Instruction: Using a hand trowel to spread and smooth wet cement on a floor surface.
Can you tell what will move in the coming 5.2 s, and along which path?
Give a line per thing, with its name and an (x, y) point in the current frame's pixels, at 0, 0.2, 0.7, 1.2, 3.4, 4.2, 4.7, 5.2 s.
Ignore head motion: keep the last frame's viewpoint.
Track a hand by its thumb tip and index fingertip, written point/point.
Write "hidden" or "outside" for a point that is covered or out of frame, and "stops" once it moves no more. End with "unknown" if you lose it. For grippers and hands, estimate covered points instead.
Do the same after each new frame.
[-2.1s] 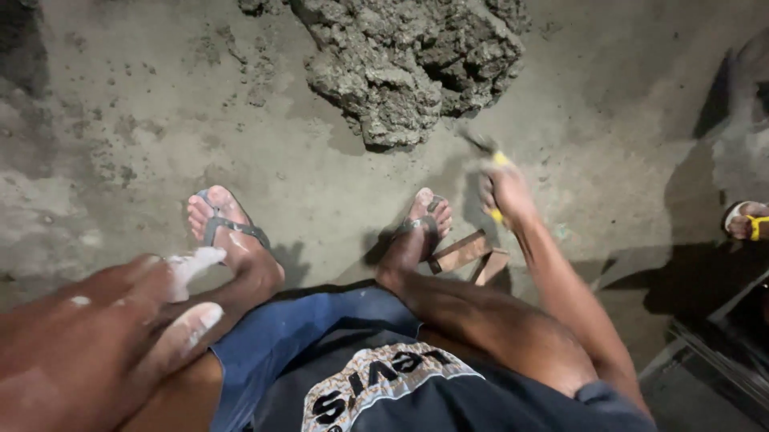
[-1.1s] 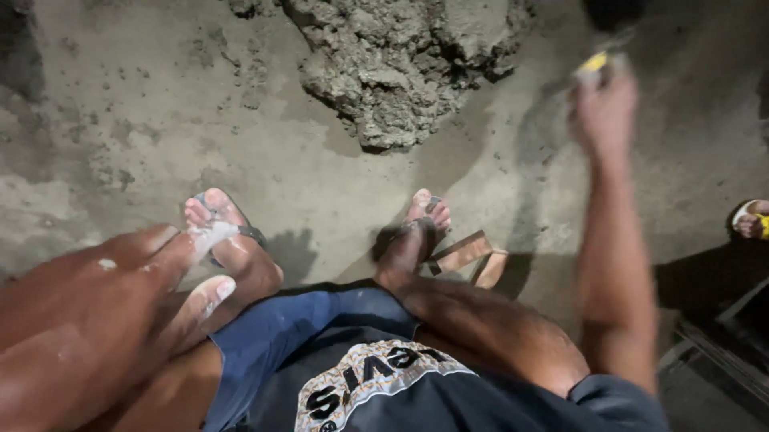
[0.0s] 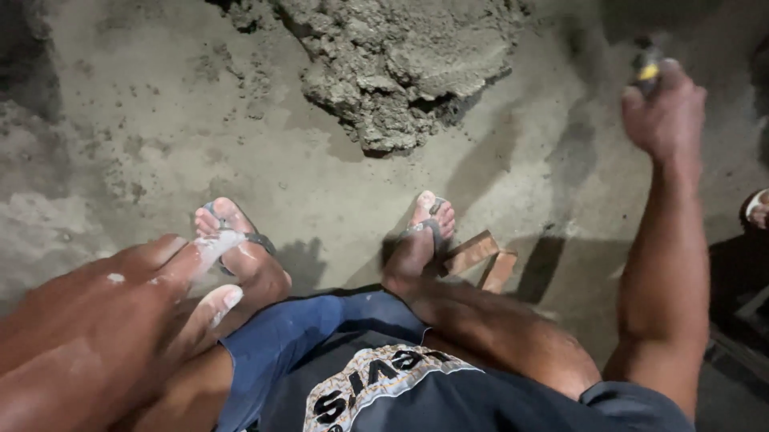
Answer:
hand trowel with yellow and grey handle: (649, 58) (576, 58) (537, 71) (518, 96) hidden (630, 29) (523, 48) (725, 83)
left hand: (229, 300)/(209, 281) (203, 323)/(178, 313) (214, 311)/(212, 267) (256, 264)/(246, 224) (299, 168)/(281, 140) (261, 215)/(238, 206) (212, 277)/(225, 272) (177, 268)/(190, 217)
right hand: (636, 92)/(651, 87) (566, 78)/(580, 76) (532, 102)/(553, 81) (514, 105)/(527, 126) (738, 109)/(744, 105) (621, 52)/(616, 54) (508, 96)/(522, 68) (713, 93)/(705, 99)

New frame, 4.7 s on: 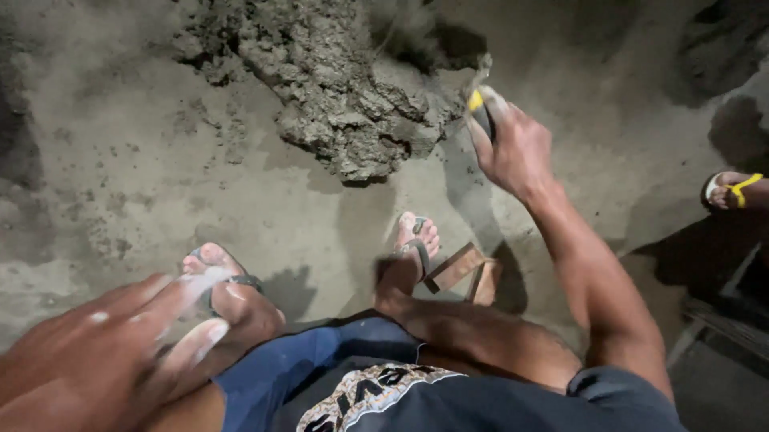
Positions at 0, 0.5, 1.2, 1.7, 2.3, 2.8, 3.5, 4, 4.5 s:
hand trowel with yellow and grey handle: (477, 82) (660, 88) (619, 85) (481, 44) outside (415, 27) (439, 189) (449, 120) (436, 122)
left hand: (220, 324)/(231, 318) (184, 320)/(192, 270) (214, 299)/(200, 287) (229, 325)/(237, 278) (207, 375)/(184, 333) (210, 377)/(201, 340) (207, 344)/(193, 326) (202, 359)/(186, 330) (318, 285)/(322, 213)
right hand: (471, 124)/(479, 98) (652, 98)/(646, 104) (612, 104)/(610, 103) (492, 68)/(500, 70) (485, 23)/(497, 0) (427, 71)/(437, 55) (455, 207)/(458, 213) (442, 152)/(452, 140) (420, 163)/(428, 164)

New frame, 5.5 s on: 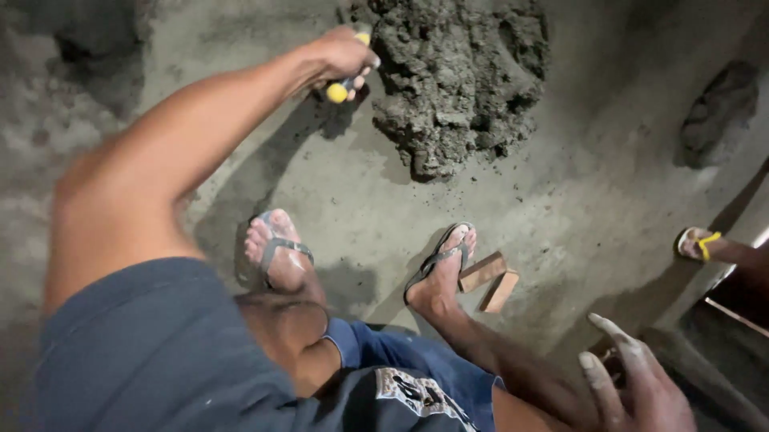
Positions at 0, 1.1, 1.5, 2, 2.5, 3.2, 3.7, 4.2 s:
hand trowel with yellow and grey handle: (362, 30) (392, 59) (355, 77) (59, 95) (53, 90) (121, 91) (97, 69) (131, 53)
left hand: (371, 61)/(364, 68) (375, 78)/(376, 84) (328, 110)/(346, 83) (92, 119)/(7, 96) (76, 129)/outside (142, 139)/(109, 101) (89, 104)/(51, 74) (152, 81)/(127, 59)
right hand: (582, 361)/(587, 317) (535, 341)/(537, 294) (540, 315)/(536, 276) (541, 274)/(535, 237) (545, 267)/(538, 233) (542, 263)/(537, 228) (536, 255)/(530, 221) (538, 260)/(532, 227)

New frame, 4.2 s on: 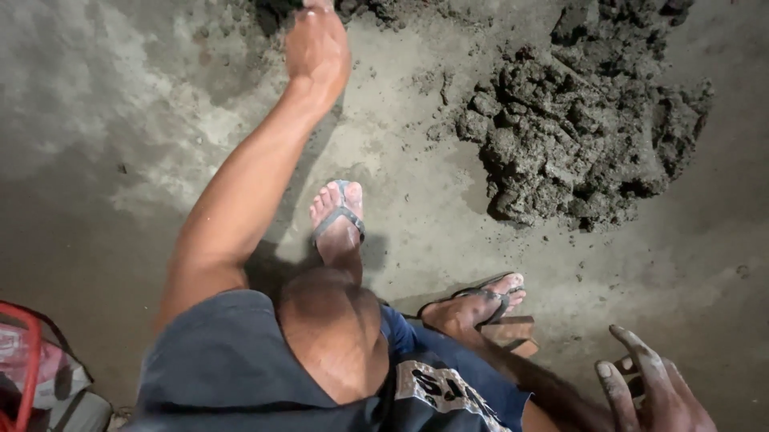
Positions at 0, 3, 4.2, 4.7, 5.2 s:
hand trowel with yellow and grey handle: (315, 5) hidden (376, 7) (428, 29) (481, 52)
left hand: (318, 35)/(309, 9) (372, 17)/outside outside (419, 17)/outside unknown
right hand: (608, 364)/(613, 329) (603, 364)/(614, 317) (624, 360)/(630, 321) (620, 360)/(629, 318) (621, 348)/(629, 308)

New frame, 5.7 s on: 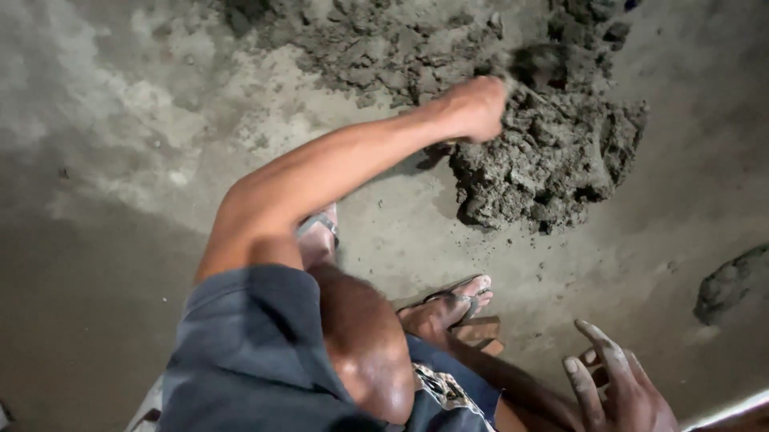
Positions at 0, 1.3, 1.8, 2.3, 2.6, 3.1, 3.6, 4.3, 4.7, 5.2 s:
hand trowel with yellow and grey handle: (509, 84) (475, 27) (407, 38) (335, 50) (327, 108) (181, 39) (379, 94) (218, 83) (234, 48) (450, 59)
left hand: (470, 127)/(508, 86) (456, 38)/(464, 17) (344, 30)/(360, 19) (327, 87)/(324, 63) (311, 151)/(310, 128) (199, 74)/(203, 71) (378, 137)/(388, 126) (236, 121)/(240, 121) (251, 85)/(255, 85) (445, 109)/(455, 91)
right hand: (575, 360)/(582, 318) (581, 379)/(591, 331) (584, 372)/(592, 330) (580, 369)/(586, 331) (573, 367)/(579, 329) (573, 367)/(581, 331) (562, 377)/(572, 331) (563, 367)/(574, 326) (572, 374)/(584, 326) (566, 384)/(581, 335)

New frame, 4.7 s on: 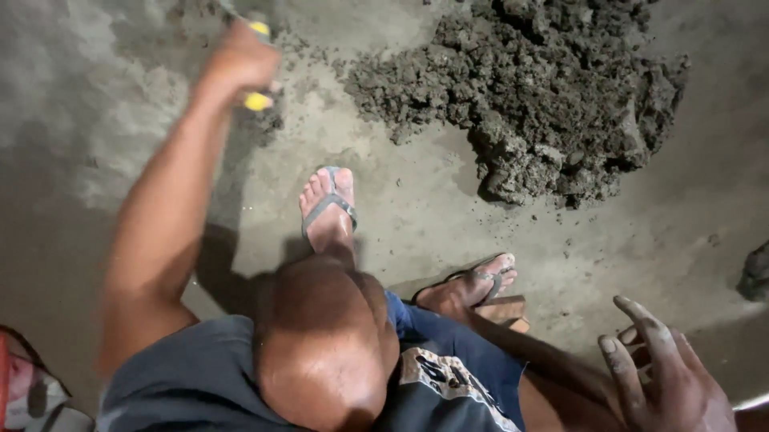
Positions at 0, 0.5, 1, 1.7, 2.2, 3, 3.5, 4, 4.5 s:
hand trowel with yellow and grey handle: (244, 20) (469, 16) (485, 78) (429, 101) (516, 114) (354, 68) (521, 66) (525, 75) (327, 122)
left hand: (263, 59)/(267, 59) (465, 71)/(475, 53) (466, 87)/(460, 118) (434, 138)/(430, 127) (479, 149)/(497, 126) (370, 97)/(362, 109) (488, 99)/(503, 63) (493, 90)/(497, 84) (315, 127)/(295, 113)
right hand: (608, 344)/(620, 295) (601, 354)/(616, 305) (601, 348)/(614, 298) (619, 358)/(631, 308) (603, 349)/(617, 303) (631, 351)/(641, 301) (624, 366)/(638, 319) (600, 356)/(615, 305) (618, 349)/(628, 302)

